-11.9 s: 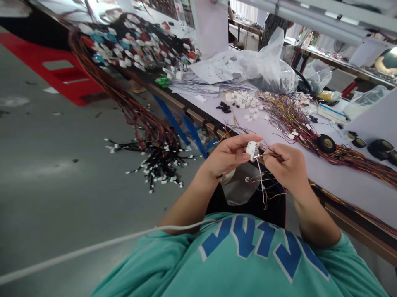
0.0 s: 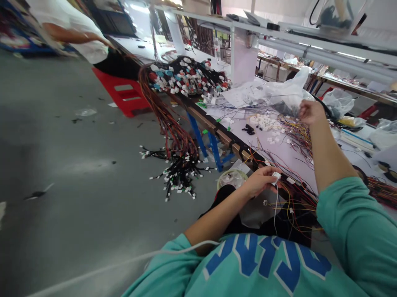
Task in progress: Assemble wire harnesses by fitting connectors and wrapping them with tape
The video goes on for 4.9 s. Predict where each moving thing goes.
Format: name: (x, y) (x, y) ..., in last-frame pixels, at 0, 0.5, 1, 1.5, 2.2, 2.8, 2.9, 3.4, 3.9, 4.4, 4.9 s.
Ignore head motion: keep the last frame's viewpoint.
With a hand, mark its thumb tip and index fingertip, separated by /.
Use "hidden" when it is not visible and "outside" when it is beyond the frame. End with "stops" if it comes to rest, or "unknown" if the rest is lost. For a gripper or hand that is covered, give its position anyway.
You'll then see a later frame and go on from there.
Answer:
multicolored wire harness with white connector: (276, 177) (275, 178) (269, 166) (277, 172) (294, 199) (294, 188) (295, 187) (297, 192) (302, 198) (300, 192) (298, 189)
purple wire with green connector: (282, 97) (297, 123) (308, 147) outside outside (377, 230) (380, 233) (380, 239) (379, 238) (377, 236) (374, 232)
left hand: (279, 180)/(280, 173) (282, 172)/(281, 174) (274, 156)/(274, 161) (289, 161)/(286, 168) (315, 198)/(306, 207) (300, 174)/(304, 189) (298, 180)/(305, 185) (299, 195)/(303, 188) (308, 205)/(308, 192) (307, 202)/(305, 187) (304, 197)/(302, 184)
right hand: (297, 104)/(300, 105) (314, 120)/(315, 118) (322, 151)/(322, 151) outside unknown

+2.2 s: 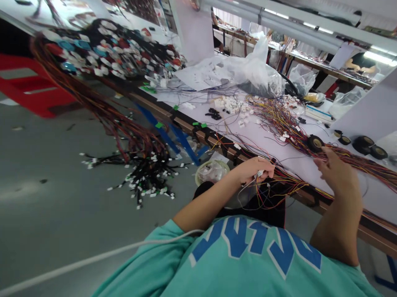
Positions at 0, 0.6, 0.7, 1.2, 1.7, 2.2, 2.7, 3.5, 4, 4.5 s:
multicolored wire harness with white connector: (261, 173) (258, 163) (258, 161) (259, 165) (261, 169) (261, 165) (261, 162) (280, 129) (263, 166) (269, 177)
purple wire with green connector: (335, 150) (317, 180) (318, 182) (318, 187) (318, 187) (317, 185) (317, 184) (314, 182) (309, 183) (306, 187)
left hand: (278, 168)/(271, 178) (262, 149)/(266, 161) (261, 154)/(266, 158) (260, 168)/(264, 161) (265, 174)/(267, 163) (265, 171)/(265, 159) (265, 168)/(265, 157) (272, 100)/(278, 96) (234, 167)/(237, 158) (260, 201)/(267, 191)

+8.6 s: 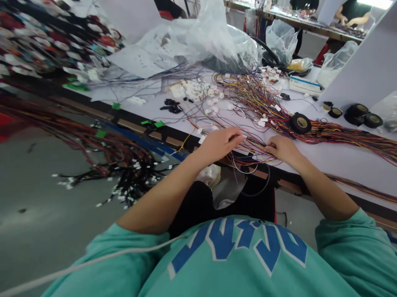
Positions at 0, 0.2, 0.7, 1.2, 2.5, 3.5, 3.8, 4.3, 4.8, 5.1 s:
multicolored wire harness with white connector: (254, 148) (256, 148) (254, 153) (257, 154) (253, 154) (258, 155) (257, 157) (255, 156) (263, 157) (263, 158)
left hand: (242, 137)/(239, 142) (243, 137)/(247, 134) (240, 146)/(242, 142) (240, 147)/(241, 144) (239, 148)/(241, 146) (238, 152)/(245, 149) (237, 154)/(240, 155) (236, 151)/(238, 152) (253, 152)/(250, 154) (253, 156)/(249, 158)
right hand: (267, 147)/(268, 149) (267, 146)/(267, 150) (263, 142)/(261, 141) (263, 134)/(265, 137) (258, 146)/(254, 142) (262, 142)/(258, 140) (265, 138)/(263, 134) stops

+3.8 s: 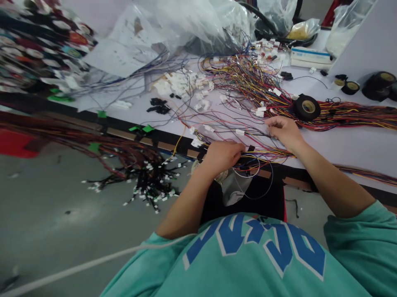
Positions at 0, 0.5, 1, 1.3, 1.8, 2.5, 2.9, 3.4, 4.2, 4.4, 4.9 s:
multicolored wire harness with white connector: (259, 152) (257, 151) (266, 151) (266, 153) (267, 155) (270, 153) (271, 153) (273, 151) (277, 151) stops
left hand: (237, 151)/(241, 151) (235, 148)/(238, 148) (254, 148)/(251, 150) (254, 152)/(251, 154) (253, 157)/(251, 160) (261, 146)/(257, 144) (262, 153)/(259, 155) (267, 145)/(263, 146) (270, 146)/(268, 146) (269, 147)/(269, 147) (265, 141)/(267, 141)
right hand: (266, 130)/(263, 126) (268, 128)/(266, 124) (268, 129)/(265, 126) (266, 129)/(264, 126) (268, 125)/(268, 123) (272, 123)/(270, 121) (272, 122)/(270, 121) (270, 124)/(269, 122) (268, 126)/(268, 124) (269, 127)/(267, 124) (276, 134)/(271, 138)

